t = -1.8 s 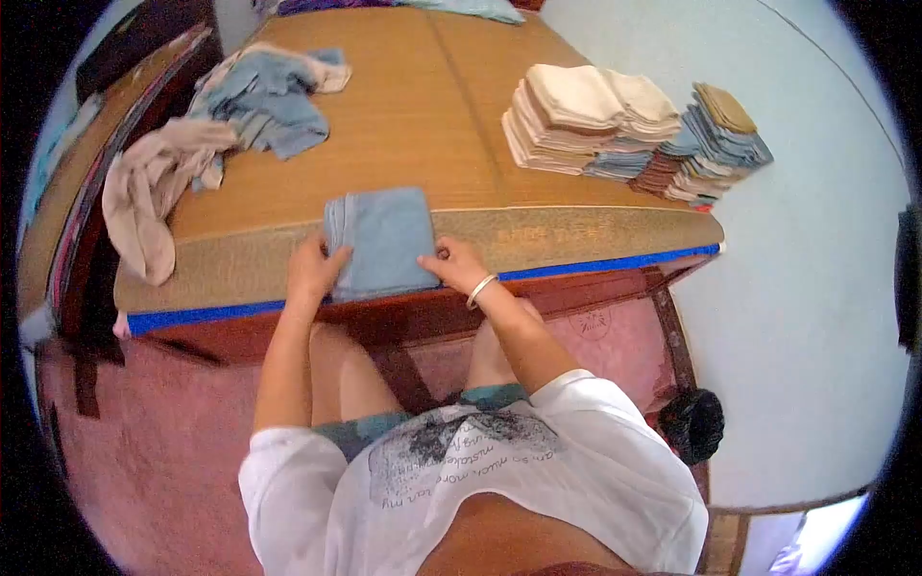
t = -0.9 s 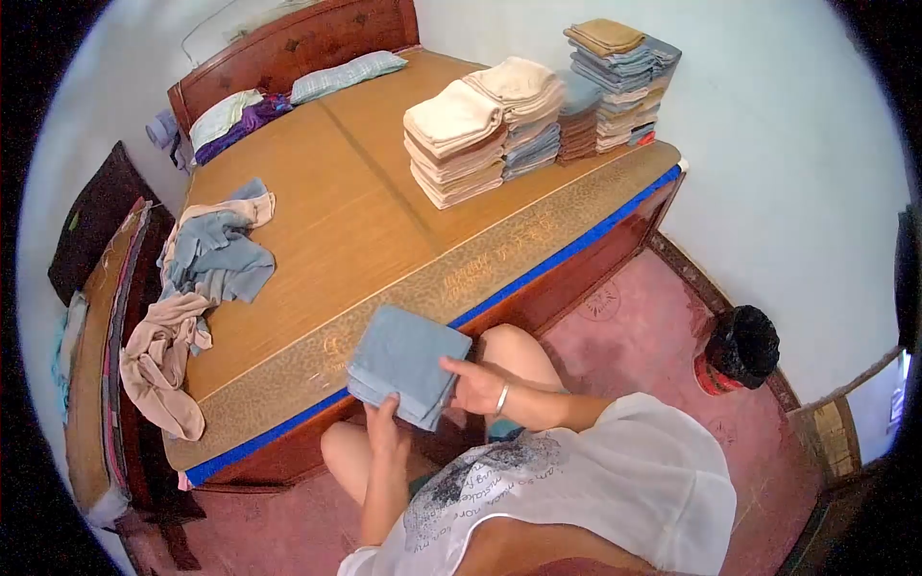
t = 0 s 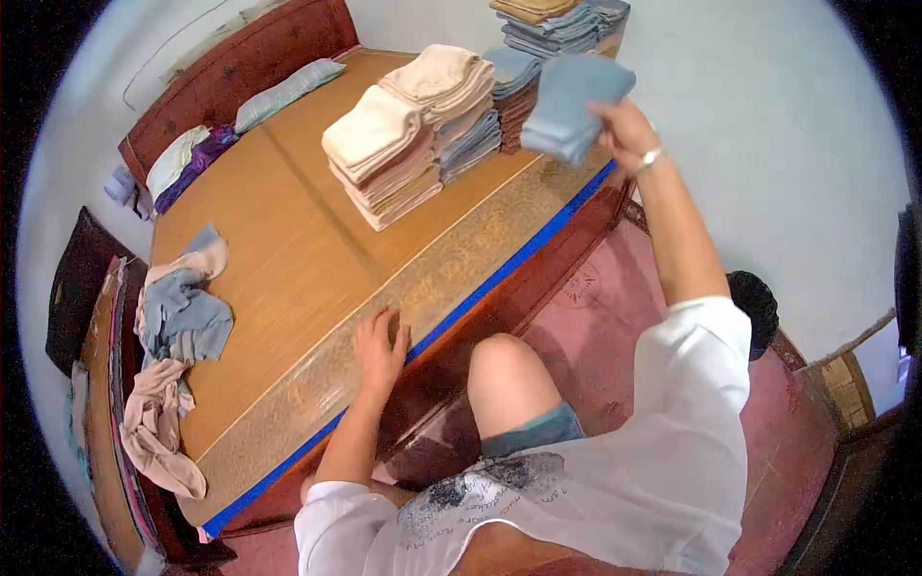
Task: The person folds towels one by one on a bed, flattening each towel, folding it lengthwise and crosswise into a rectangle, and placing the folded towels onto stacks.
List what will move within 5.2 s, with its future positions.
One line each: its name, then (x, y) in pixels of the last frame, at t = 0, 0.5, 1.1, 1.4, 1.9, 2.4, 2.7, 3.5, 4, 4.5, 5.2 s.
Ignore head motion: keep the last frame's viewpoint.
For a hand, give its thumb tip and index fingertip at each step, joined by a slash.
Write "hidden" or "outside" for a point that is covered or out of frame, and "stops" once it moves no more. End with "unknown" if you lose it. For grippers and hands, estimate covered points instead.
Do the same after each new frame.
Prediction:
folded blue towel: (573, 105) (481, 35) (505, 56) stops
pale peach towel: (153, 425) (153, 425) (153, 425) (153, 425) (153, 425) (153, 425) (153, 425) (150, 414) (305, 347) (315, 341) (322, 317)
left hand: (403, 331)/(392, 313) (411, 326)/(401, 305) (409, 326)/(400, 305) (410, 324)/(401, 304) (405, 329)/(392, 313) (358, 349)/(355, 342) (195, 430)/(187, 429) (163, 412)/(163, 410) (429, 411)/(429, 401) (261, 409)/(249, 401) (258, 419)/(254, 415)
right hand: (586, 101)/(581, 89) (505, 30)/(506, 31) (507, 65)/(533, 57) (519, 75)/(511, 54) (388, 264)/(374, 238) (381, 292)/(375, 272) (380, 289)/(377, 272) (382, 289)/(377, 272) (383, 287)/(379, 269) (417, 375)/(412, 352) (437, 270)/(437, 254)

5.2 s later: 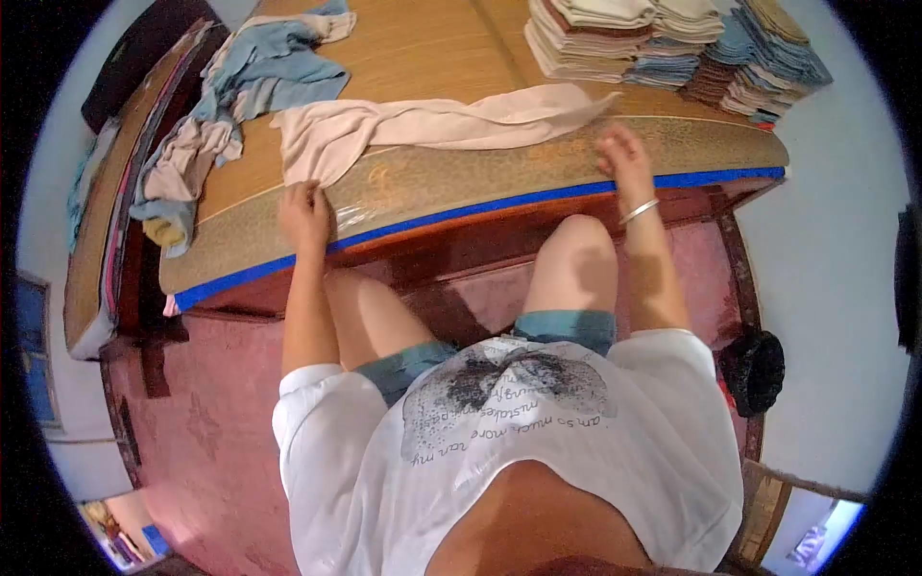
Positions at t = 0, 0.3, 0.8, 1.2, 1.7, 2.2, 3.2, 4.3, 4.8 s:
pale peach towel: (439, 122) (450, 123) (439, 123) (429, 142) (437, 205) (430, 174) (450, 221) (426, 206) (427, 203)
left hand: (318, 188)/(315, 183) (316, 200)/(305, 192) (331, 235)/(309, 212) (287, 267)/(285, 251) (218, 329)/(219, 312) (197, 181)/(198, 181) (230, 285)/(235, 278) (260, 205)/(255, 198) (252, 206)/(250, 204)
right hand: (607, 142)/(610, 130) (611, 134)/(614, 121) (602, 112)/(607, 105) (641, 135)/(640, 125) (671, 211)/(668, 203) (648, 87)/(644, 85) (663, 181)/(657, 176) (589, 128)/(589, 122) (599, 124)/(597, 118)

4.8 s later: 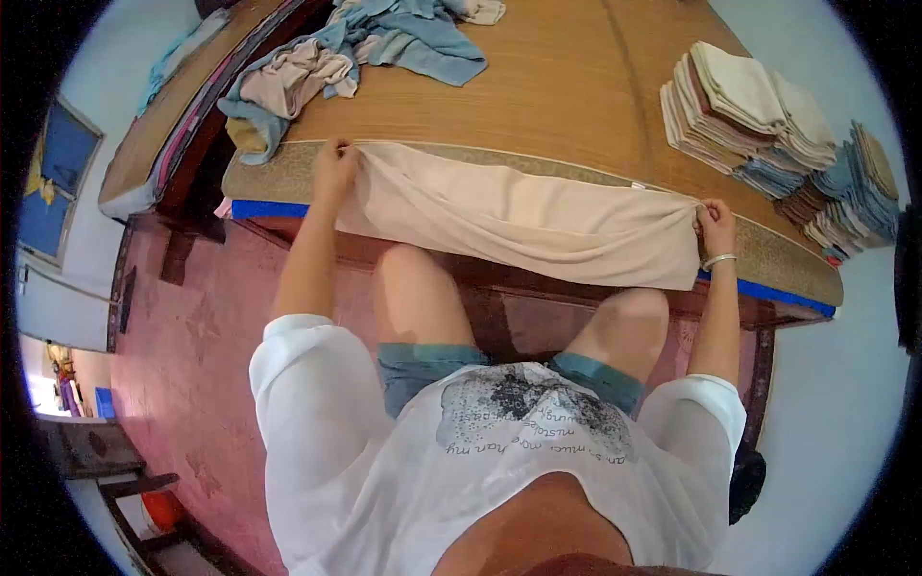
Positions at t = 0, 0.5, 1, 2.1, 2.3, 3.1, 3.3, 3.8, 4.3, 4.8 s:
pale peach towel: (519, 216) (525, 182) (536, 214) (555, 191) (555, 191) (545, 183) (540, 187) stops
left hand: (351, 149)/(349, 146) (277, 152)/(282, 141) (241, 156)/(251, 146) (363, 123)/(351, 116) (346, 160)/(337, 163) (347, 166)/(335, 165) (350, 175)/(335, 172) (493, 183)/(486, 148) (497, 195)/(488, 149) (497, 196)/(488, 150)
right hand: (699, 207)/(699, 201) (769, 228)/(766, 219) (805, 247)/(804, 233) (725, 195)/(731, 193) (725, 240)/(727, 242) (709, 241)/(717, 242) (713, 243)/(721, 242) (629, 233)/(641, 208) (628, 239)/(634, 234) (672, 209)/(682, 194)

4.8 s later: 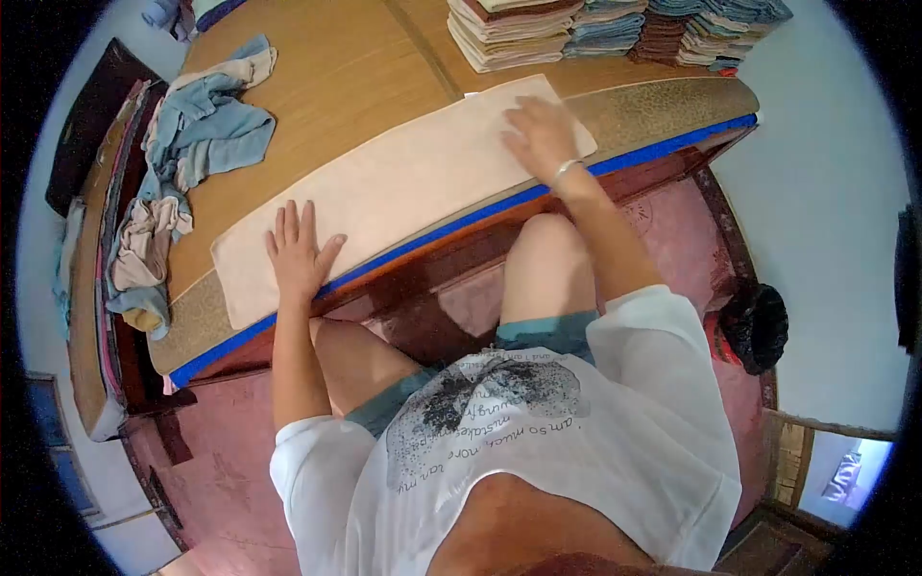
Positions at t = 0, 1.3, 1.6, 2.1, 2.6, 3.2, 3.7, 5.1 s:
left hand: (340, 238)/(307, 204) (275, 231)/(246, 211) (229, 247)/(204, 241) (416, 214)/(391, 173) (327, 253)/(295, 224) (282, 233)/(249, 216) (289, 226)/(261, 207) unknown

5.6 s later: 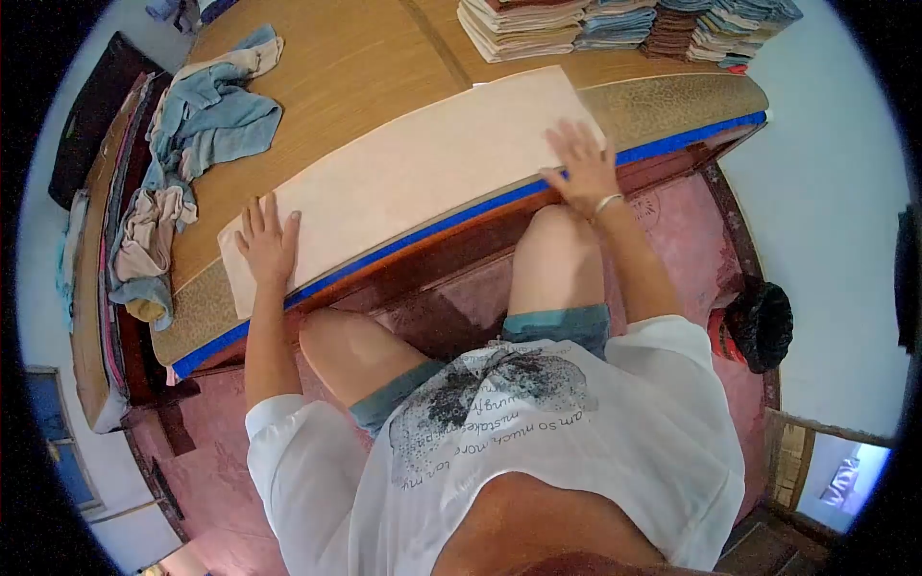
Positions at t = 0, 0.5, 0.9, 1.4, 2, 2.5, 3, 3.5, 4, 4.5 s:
pale peach towel: (411, 176) (411, 176) (411, 176) (407, 167) (435, 135) (449, 126) (478, 132) stops

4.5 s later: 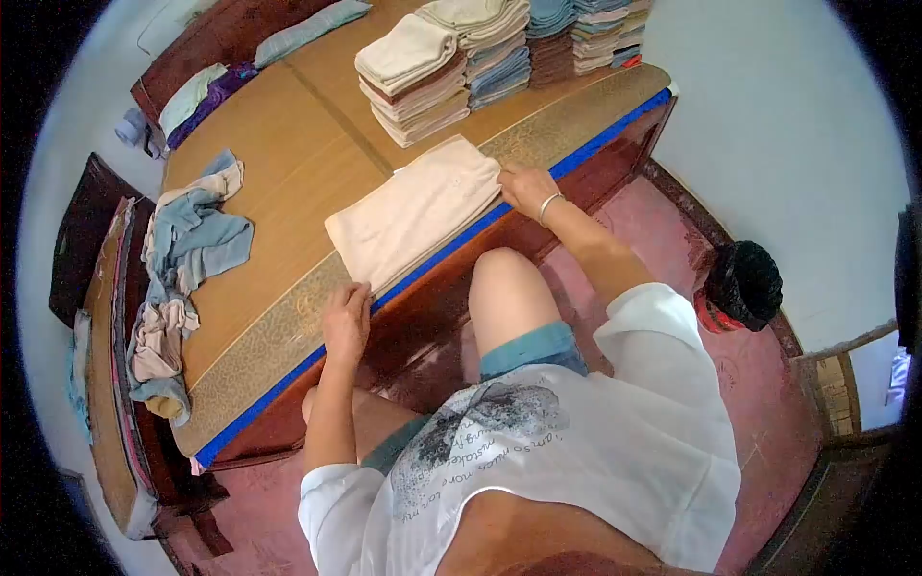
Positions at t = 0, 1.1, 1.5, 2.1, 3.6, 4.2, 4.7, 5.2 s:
pale peach towel: (415, 213) (372, 271) (356, 295) (360, 260) (368, 259) stops
left hand: (367, 299)/(366, 287) (218, 365)/(222, 352) (211, 321)/(218, 312) (293, 347)/(293, 339) (304, 278)/(280, 263) (302, 278)/(278, 264) (351, 275)/(325, 252) unknown
right hand: (506, 189)/(506, 186) (495, 183)/(478, 173) (431, 163)/(418, 163) (441, 235)/(431, 230) (320, 289)/(312, 252) (414, 216)/(421, 183) (437, 225)/(441, 214) (429, 228)/(449, 224)

